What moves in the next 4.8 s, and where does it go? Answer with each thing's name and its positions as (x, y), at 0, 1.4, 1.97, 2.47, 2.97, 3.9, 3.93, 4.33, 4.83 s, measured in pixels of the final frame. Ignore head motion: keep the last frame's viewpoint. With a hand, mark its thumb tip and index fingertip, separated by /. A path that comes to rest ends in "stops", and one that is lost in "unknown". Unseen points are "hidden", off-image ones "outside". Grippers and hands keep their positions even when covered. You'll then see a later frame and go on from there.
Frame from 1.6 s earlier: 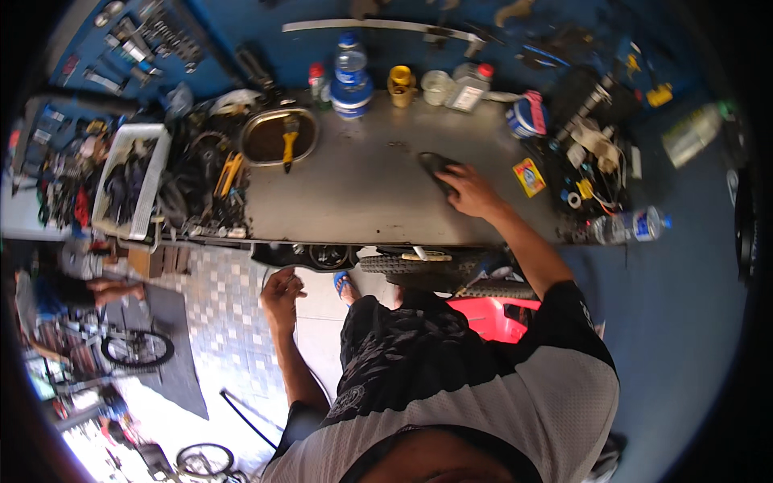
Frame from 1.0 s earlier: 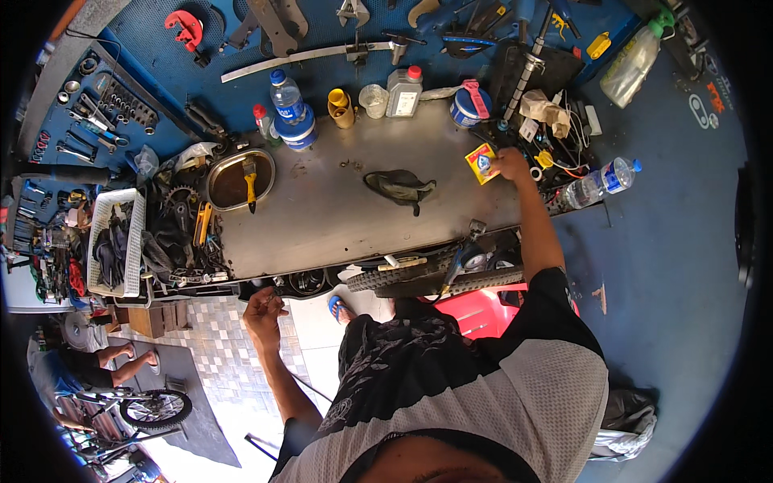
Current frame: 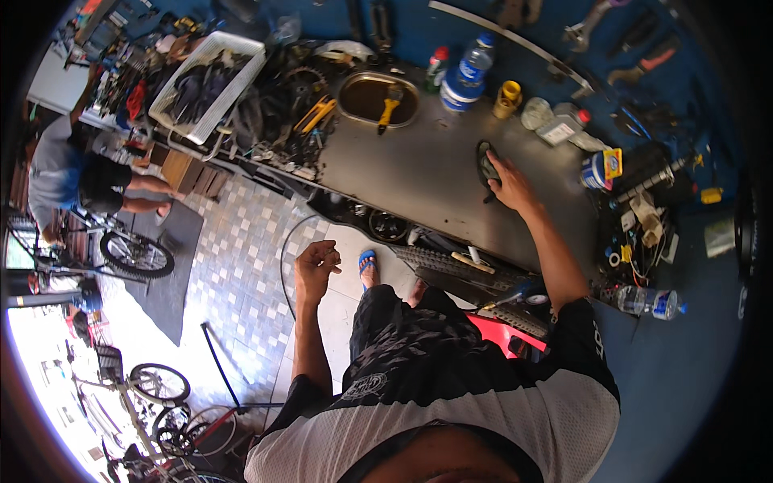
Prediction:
dark rag: (487, 167) (443, 129) (454, 195) (481, 198) stops
yellow-handled paintbrush: (389, 107) (409, 99) stops
left hand: (336, 253)/(334, 243) (294, 259)/(293, 250) (308, 215)/(312, 205) (326, 245)/(329, 235) (339, 235)/(342, 230) (389, 309)/(397, 294) (394, 323)/(403, 308) (393, 409)/(399, 402) (388, 392)/(385, 388)
right hand: (491, 182)/(491, 161) (450, 144)/(441, 125) (469, 211)/(456, 196) (441, 224)/(447, 207) (397, 257)/(393, 251) (374, 326)/(390, 306) (378, 338)/(394, 322) (417, 456)/(427, 462) (390, 437)/(393, 437)

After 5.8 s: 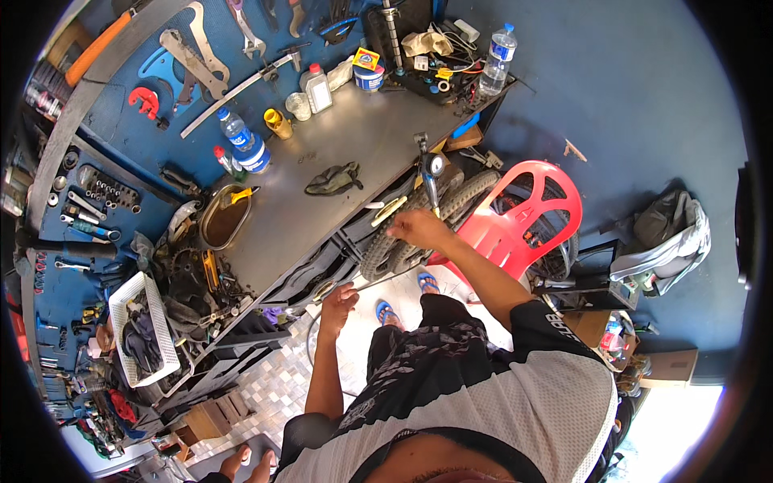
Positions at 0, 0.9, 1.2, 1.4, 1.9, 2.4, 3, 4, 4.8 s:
dark rag: (333, 181) (333, 181) (333, 181) (333, 181) (333, 181) (333, 181) (333, 181) (417, 122) (411, 114)
tire inflator with gauge and hose: (432, 165) (432, 165) (432, 165) (432, 165) (432, 165) (432, 165) (432, 165) (433, 172) (291, 318)
left hand: (358, 297)/(352, 285) (383, 233)/(390, 246) (386, 240)/(389, 250) (394, 241)/(392, 248) (398, 238)/(393, 242) (401, 244)/(395, 248) (404, 236)/(398, 239) (444, 194)/(422, 188) (315, 315)/(300, 318)
right hand: (393, 230)/(395, 225) (425, 91)/(437, 110) (407, 106)/(419, 116) (407, 118)/(414, 122) (445, 94)/(446, 83) (459, 72)/(459, 72) (432, 122)/(431, 111) (428, 132)/(424, 125) (427, 126)/(418, 116)

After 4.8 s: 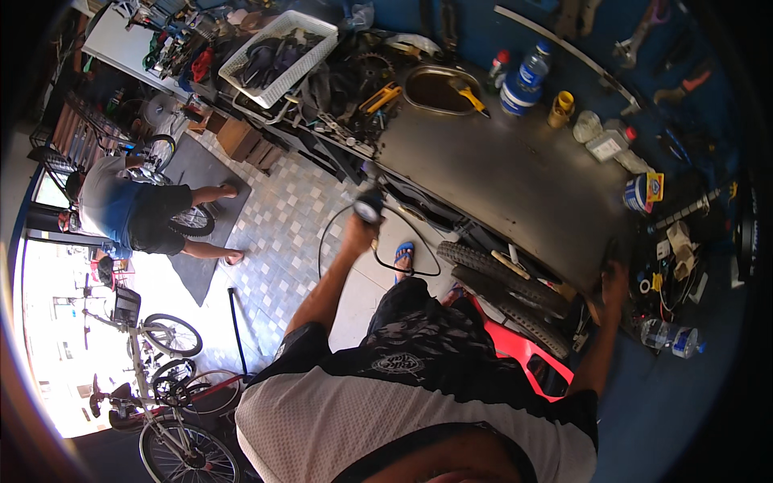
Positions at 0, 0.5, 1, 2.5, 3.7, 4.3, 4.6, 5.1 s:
dark rag: (612, 254) (579, 230) (514, 212) (402, 157) (457, 188) (534, 150) (498, 132) (531, 135)
tire inflator with gauge and hose: (368, 208) (320, 154) stops
left hand: (383, 221)/(375, 206) (346, 171)/(339, 164) (344, 169)/(341, 164) (355, 257)/(354, 258) (359, 260)/(358, 261) (358, 245)/(355, 247) (358, 262)/(356, 264) (350, 256)/(352, 257)
right hand: (604, 275)/(612, 261) (571, 249)/(577, 235) (509, 229)/(509, 216) (405, 174)/(403, 166) (466, 201)/(455, 188) (532, 164)/(528, 150) (493, 146)/(492, 135) (531, 143)/(532, 130)

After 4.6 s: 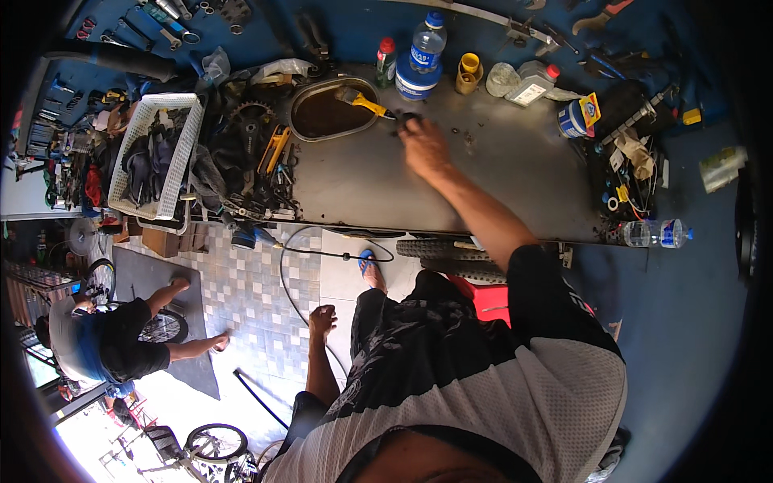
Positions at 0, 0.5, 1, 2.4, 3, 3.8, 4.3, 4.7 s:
dark rag: (408, 122) (442, 108) (389, 120) (497, 112) (529, 106) (539, 111) (494, 109) (568, 207)
left hand: (333, 305)/(332, 306) (323, 303)/(325, 302) (338, 301)/(339, 300) (328, 307)/(331, 304) (348, 312)/(352, 310) (334, 327)/(338, 325) (318, 300)/(322, 297) (341, 289)/(344, 286)
right hand: (409, 140)/(403, 129) (447, 118)/(442, 104) (400, 136)/(394, 122) (499, 131)/(491, 113) (528, 121)/(522, 103) (531, 122)/(533, 118) (490, 131)/(486, 112) (567, 227)/(563, 202)

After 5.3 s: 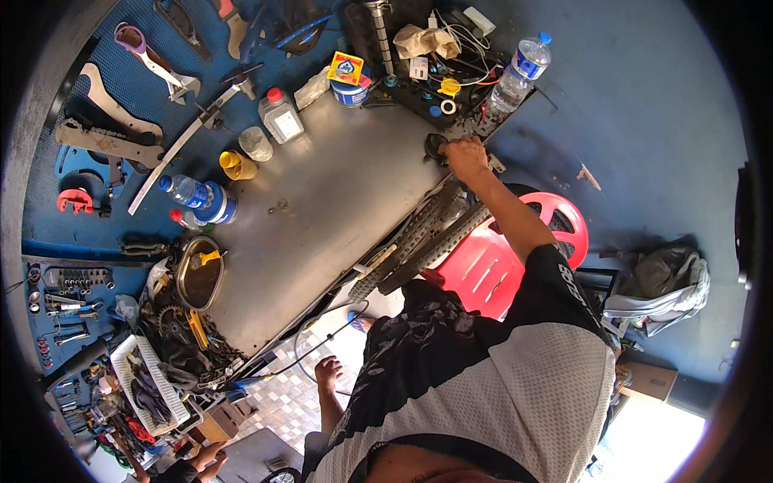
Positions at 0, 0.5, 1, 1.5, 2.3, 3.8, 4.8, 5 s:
dark rag: (436, 149) (415, 161) (402, 171) stops
left hand: (334, 359)/(335, 355) (337, 339)/(337, 334) (353, 337)/(355, 335) (342, 328)/(344, 326) (348, 331)/(351, 330) (356, 343)/(358, 341) (355, 338)/(358, 336) (356, 336)/(359, 334)
right hand: (449, 162)/(438, 155) (428, 176)/(418, 170) (448, 151)/(449, 143) (474, 134)/(474, 131) (486, 124)/(497, 118) (489, 117)/(498, 103) (473, 126)/(480, 115) (485, 125)/(488, 111)

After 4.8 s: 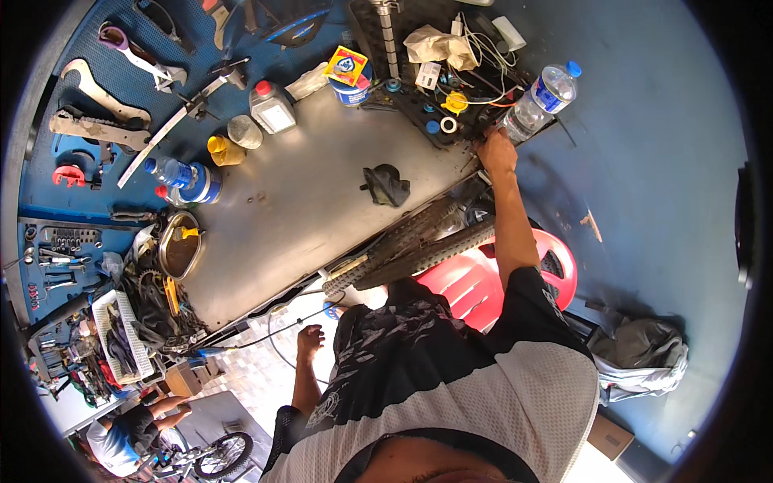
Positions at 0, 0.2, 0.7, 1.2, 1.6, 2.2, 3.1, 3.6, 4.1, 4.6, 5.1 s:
left hand: (318, 327)/(322, 326) (320, 326)/(323, 324) (320, 332)/(321, 328) (316, 313)/(322, 311) (275, 309)/(281, 303) (161, 367)/(162, 364) (171, 311)/(164, 310) (275, 284)/(264, 267) (291, 275)/(282, 260) (291, 281)/(281, 267) (299, 279)/(290, 264)
right hand: (478, 143)/(488, 133) (489, 146)/(496, 131) (422, 98)/(412, 94) (367, 147)/(366, 143) (228, 273)/(227, 287) (217, 284)/(219, 283) (323, 245)/(330, 243) (404, 190)/(405, 181) (487, 142)/(498, 143) (491, 142)/(499, 144) (421, 171)/(427, 157)

